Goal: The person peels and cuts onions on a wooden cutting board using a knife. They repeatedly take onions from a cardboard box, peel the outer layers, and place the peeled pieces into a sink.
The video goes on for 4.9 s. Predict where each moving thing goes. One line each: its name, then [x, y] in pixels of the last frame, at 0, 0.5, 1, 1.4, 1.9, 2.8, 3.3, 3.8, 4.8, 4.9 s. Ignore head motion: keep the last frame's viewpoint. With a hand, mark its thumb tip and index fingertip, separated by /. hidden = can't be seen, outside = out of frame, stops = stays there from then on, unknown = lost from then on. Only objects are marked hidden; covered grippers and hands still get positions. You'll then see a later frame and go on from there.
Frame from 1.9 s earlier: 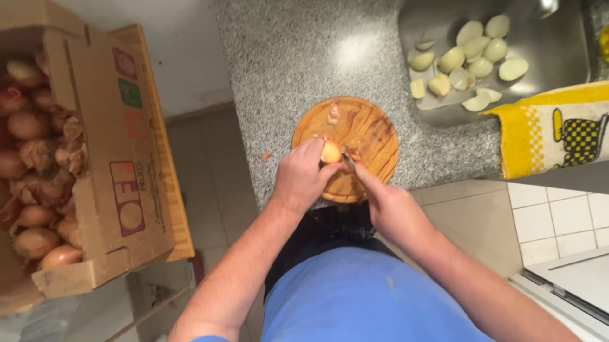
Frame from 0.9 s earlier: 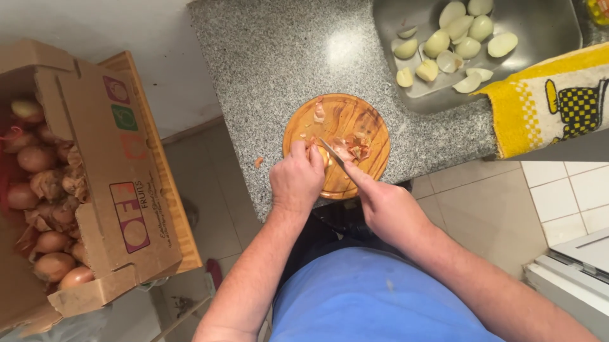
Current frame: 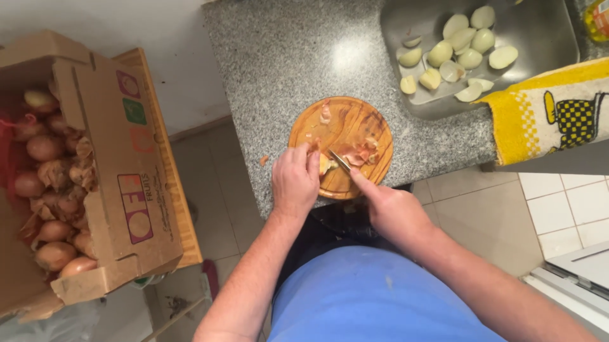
kitchen knife: [344, 165] [335, 173] [335, 168] [325, 164] [351, 177] [395, 214] [397, 217] [395, 229] [389, 236] [393, 235]
small onion piece: [318, 160] [326, 162] [331, 166] [309, 162] [327, 182] [368, 211] [378, 213] [378, 218] stops
left hand: [318, 155]/[311, 148] [324, 183]/[328, 154] [325, 183]/[327, 155] [308, 169]/[302, 171] [323, 195]/[320, 177] [385, 232]/[378, 209] [396, 236]/[392, 212] [389, 243]/[388, 220] [393, 249]/[384, 227] [391, 245]/[383, 224]
right hand: [372, 199]/[352, 173] [381, 202]/[347, 177] [360, 193]/[337, 174] [353, 192]/[332, 173] [348, 199]/[358, 189] [380, 223]/[394, 217] [396, 224]/[402, 225] [395, 235]/[398, 233] [390, 236]/[407, 243] [392, 236]/[407, 243]

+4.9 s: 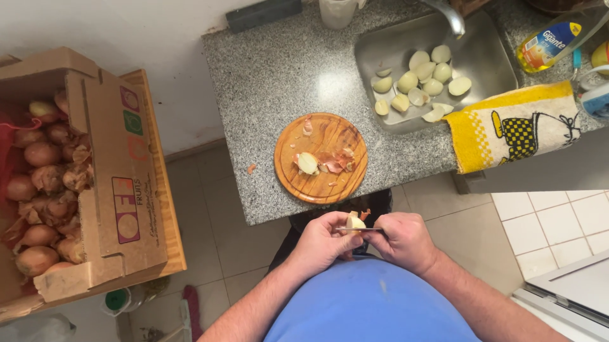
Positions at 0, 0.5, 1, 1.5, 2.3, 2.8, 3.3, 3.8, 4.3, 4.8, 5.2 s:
kitchen knife: [366, 229] [355, 244] [367, 232] [354, 221] [357, 255] [364, 221] [365, 194] [350, 157] [350, 180] [354, 211] [366, 225]
small onion piece: [355, 224] [359, 231] [326, 215] [347, 219] [336, 222] [381, 117] [391, 97] stops
small onion piece: [307, 163] [307, 163] [307, 163] [307, 163] [307, 163] [308, 164] [309, 164] [313, 145] [333, 183] [346, 207] [348, 213]
left hand: [365, 239]/[360, 222] [354, 232]/[358, 225] [317, 204]/[336, 209] [346, 211]/[352, 228] [331, 198]/[334, 235] [344, 103]/[351, 109] [311, 177]/[309, 155] [318, 157]/[311, 141] [337, 194]/[336, 176] [354, 219]/[347, 209] [355, 223]/[349, 205]
right hand: [366, 229]/[380, 236] [355, 239]/[375, 241] [364, 235]/[375, 238] [345, 230]/[361, 212] [358, 251]/[382, 243] [363, 235]/[362, 222] [371, 207]/[369, 207] [343, 171]/[351, 172] [336, 195]/[351, 184] [352, 211]/[370, 212] [355, 229]/[374, 231]

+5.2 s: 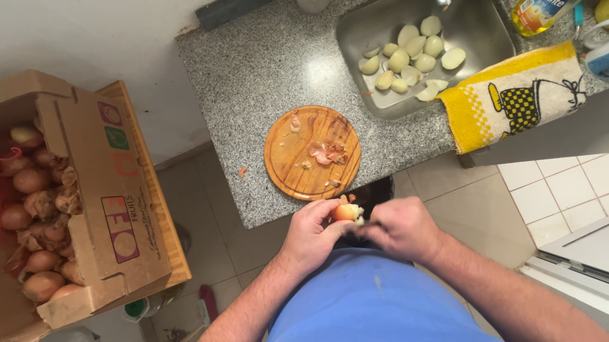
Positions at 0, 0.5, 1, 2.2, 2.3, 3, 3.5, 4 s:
kitchen knife: [365, 224] [362, 204] [361, 222] [366, 230] [367, 236] [355, 260] [363, 212] [355, 227]
small onion piece: [346, 213] [344, 216] [348, 225] [356, 221] [357, 226] [347, 221] [347, 212] [350, 212]
left hand: [354, 223]/[346, 205] [351, 228]/[343, 207] [362, 235]/[354, 231] [366, 229]/[350, 223] [368, 235]/[350, 228] [342, 213]/[353, 211] [337, 208]/[350, 205] [339, 205]/[350, 219]
right hand: [355, 230]/[375, 229] [355, 223]/[367, 218] [355, 226]/[370, 227] [361, 229]/[375, 231] [364, 233]/[378, 235] [360, 257]/[380, 244] [349, 235]/[370, 213] [353, 219]/[372, 222]

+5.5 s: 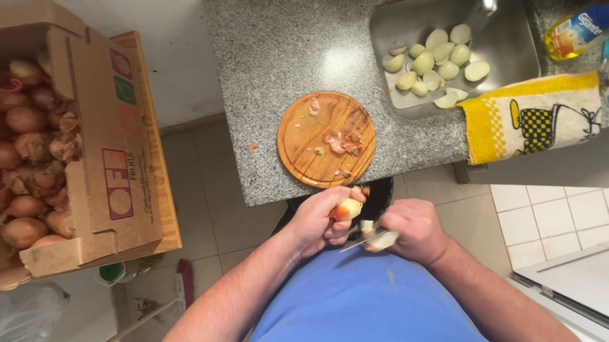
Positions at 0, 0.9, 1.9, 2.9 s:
kitchen knife: [366, 240] [363, 229] [384, 221] [404, 213]
small onion piece: [346, 210] [357, 216] [346, 178] [459, 61]
pile of onion skins: [343, 143] [343, 143] [343, 143] [365, 203]
left hand: [349, 197]/[362, 196] [361, 193]/[364, 212] [355, 169]/[365, 148] [368, 199]/[356, 206]
right hand: [368, 246]/[385, 232] [363, 240]/[384, 225] [372, 228]/[386, 228] [396, 221]/[410, 234]

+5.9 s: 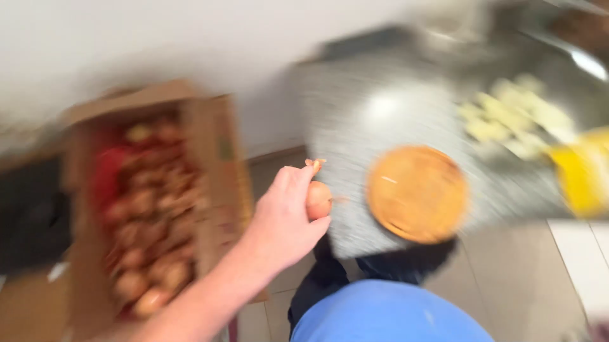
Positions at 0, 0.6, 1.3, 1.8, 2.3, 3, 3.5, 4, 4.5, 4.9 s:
kitchen knife: hidden [487, 215] [457, 197] [454, 209] [465, 217] [451, 203] [471, 226] [453, 217] [447, 215] [457, 227]
brown-skinned onion: [318, 199] [450, 207] [440, 205] [454, 220] [426, 212] [439, 212] [438, 212] [435, 218] stops
left hand: [326, 219]/[322, 172] [457, 225]/[440, 194] [452, 223]/[432, 194] [471, 234]/[447, 205] [445, 226]/[419, 206] [454, 230]/[432, 198] [444, 236]/[442, 198] [432, 237]/[448, 207] stops
right hand: [582, 329]/[573, 308] [508, 257]/[495, 225] [476, 239]/[461, 211] [475, 247]/[462, 218] [482, 254]/[470, 224] [470, 242]/[458, 216] [504, 270]/[482, 236] [496, 248]/[466, 225] [478, 243]/[453, 220] [475, 243]/[473, 237]

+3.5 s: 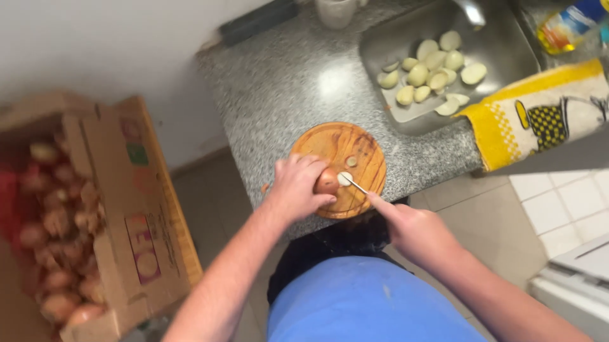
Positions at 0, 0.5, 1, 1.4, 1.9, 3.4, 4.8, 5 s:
kitchen knife: [359, 187] [340, 183] [335, 181] [350, 190] [343, 185] [338, 178] [345, 185] [341, 203]
brown-skinned onion: [326, 181] [326, 187] [329, 186] [330, 185] [325, 185] [318, 179] [319, 191] [335, 199]
left hand: [334, 203]/[330, 166] [324, 207]/[337, 173] [324, 205]/[337, 176] [325, 205]/[335, 175] [340, 197]/[310, 166] [328, 187]/[307, 172] [323, 204]/[315, 179] [338, 214]/[330, 186]
right hand: [393, 223]/[368, 196] [381, 204]/[350, 188] [365, 203]/[340, 185] [366, 203]/[365, 197] [365, 201]/[371, 203] [363, 194]/[368, 196] [344, 197]/[349, 184] [339, 206]/[357, 195]

